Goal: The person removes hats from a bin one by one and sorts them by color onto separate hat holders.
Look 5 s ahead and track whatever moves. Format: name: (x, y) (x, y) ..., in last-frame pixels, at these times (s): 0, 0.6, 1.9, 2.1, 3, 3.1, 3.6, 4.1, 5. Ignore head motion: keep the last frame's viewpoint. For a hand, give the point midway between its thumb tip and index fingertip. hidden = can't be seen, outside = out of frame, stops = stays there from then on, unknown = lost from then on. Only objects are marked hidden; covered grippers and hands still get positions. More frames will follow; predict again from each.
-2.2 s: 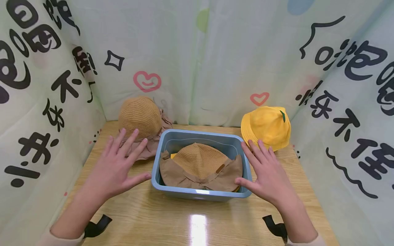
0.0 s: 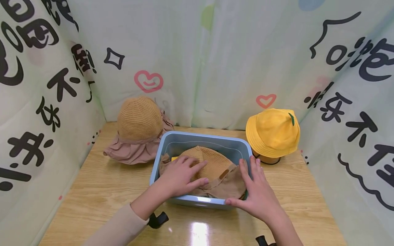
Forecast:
tan woven hat with brown cloth brim: (208, 169) (208, 169) (208, 170) (208, 170) (203, 165) (200, 162) (189, 151) (173, 145) (148, 124)
left hand: (213, 169) (211, 173) (203, 158) (203, 156) (198, 152) (197, 149) (183, 131) (167, 125) (138, 99)

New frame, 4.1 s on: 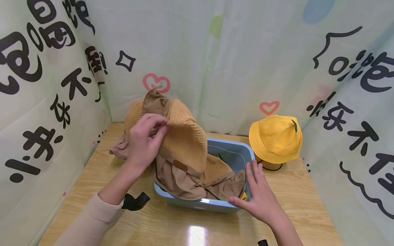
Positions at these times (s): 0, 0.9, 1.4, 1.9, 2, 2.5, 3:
tan woven hat with brown cloth brim: (180, 145) (157, 124) (150, 112) (146, 101) (145, 101) (147, 104) (150, 100)
left hand: (175, 125) (149, 99) (141, 84) (137, 74) (137, 74) (140, 77) (142, 73)

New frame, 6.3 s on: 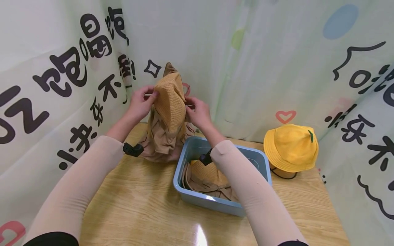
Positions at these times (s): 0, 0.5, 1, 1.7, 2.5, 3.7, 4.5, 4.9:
tan woven hat with brown cloth brim: (169, 109) (170, 111) (169, 111) (169, 111) (167, 116) (170, 123) (172, 127) (172, 127)
left hand: (165, 92) (167, 96) (167, 96) (163, 94) (156, 98) (172, 104) (181, 108) (182, 108)
right hand: (189, 102) (186, 101) (185, 100) (190, 99) (197, 107) (194, 113) (190, 115) (189, 116)

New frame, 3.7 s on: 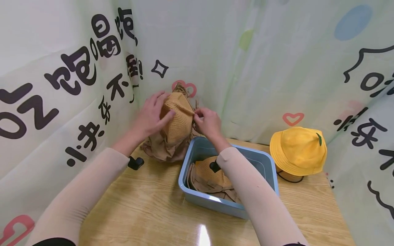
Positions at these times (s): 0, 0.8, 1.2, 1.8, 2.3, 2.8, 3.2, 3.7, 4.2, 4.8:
tan woven hat with brown cloth brim: (176, 123) (178, 127) (178, 127) (178, 129) (179, 130) (178, 131) (179, 130) (181, 122) (180, 123) (179, 127)
left hand: (178, 104) (188, 108) (188, 108) (190, 109) (191, 111) stops
right hand: (200, 114) (196, 115) (195, 117) (196, 119) (196, 122) (196, 123) (194, 121) (193, 123) (194, 124) (191, 125)

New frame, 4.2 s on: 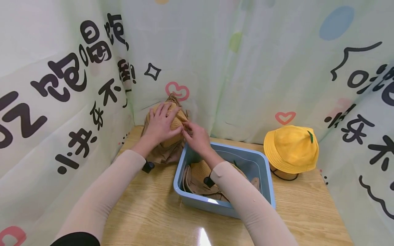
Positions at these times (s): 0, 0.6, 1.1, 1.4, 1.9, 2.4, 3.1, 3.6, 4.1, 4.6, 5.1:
tan woven hat with brown cloth brim: (174, 126) (172, 130) (170, 126) (169, 124) (170, 124) (166, 131) (168, 127) stops
left hand: (187, 117) (186, 115) (180, 114) (179, 116) (179, 116) (182, 106) (179, 113) (180, 121) (177, 119) (177, 121) (180, 121)
right hand: (187, 126) (184, 127) (183, 123) (179, 121) (179, 122) (173, 132) (177, 127) (179, 123) (179, 121) (179, 121) (185, 123)

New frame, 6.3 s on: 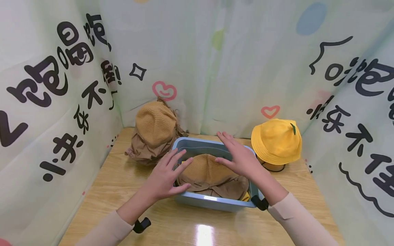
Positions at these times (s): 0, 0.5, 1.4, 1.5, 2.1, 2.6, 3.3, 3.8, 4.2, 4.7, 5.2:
tan woven hat with brown cloth brim: (210, 177) (210, 177) (210, 177) (210, 177) (210, 177) (210, 177) (213, 174) (213, 173) (214, 173) stops
left hand: (197, 171) (209, 171) (212, 165) (212, 165) (213, 166) (210, 170) (209, 165) (208, 159) (205, 158) (206, 163) (208, 160)
right hand: (220, 145) (237, 165) (238, 178) stops

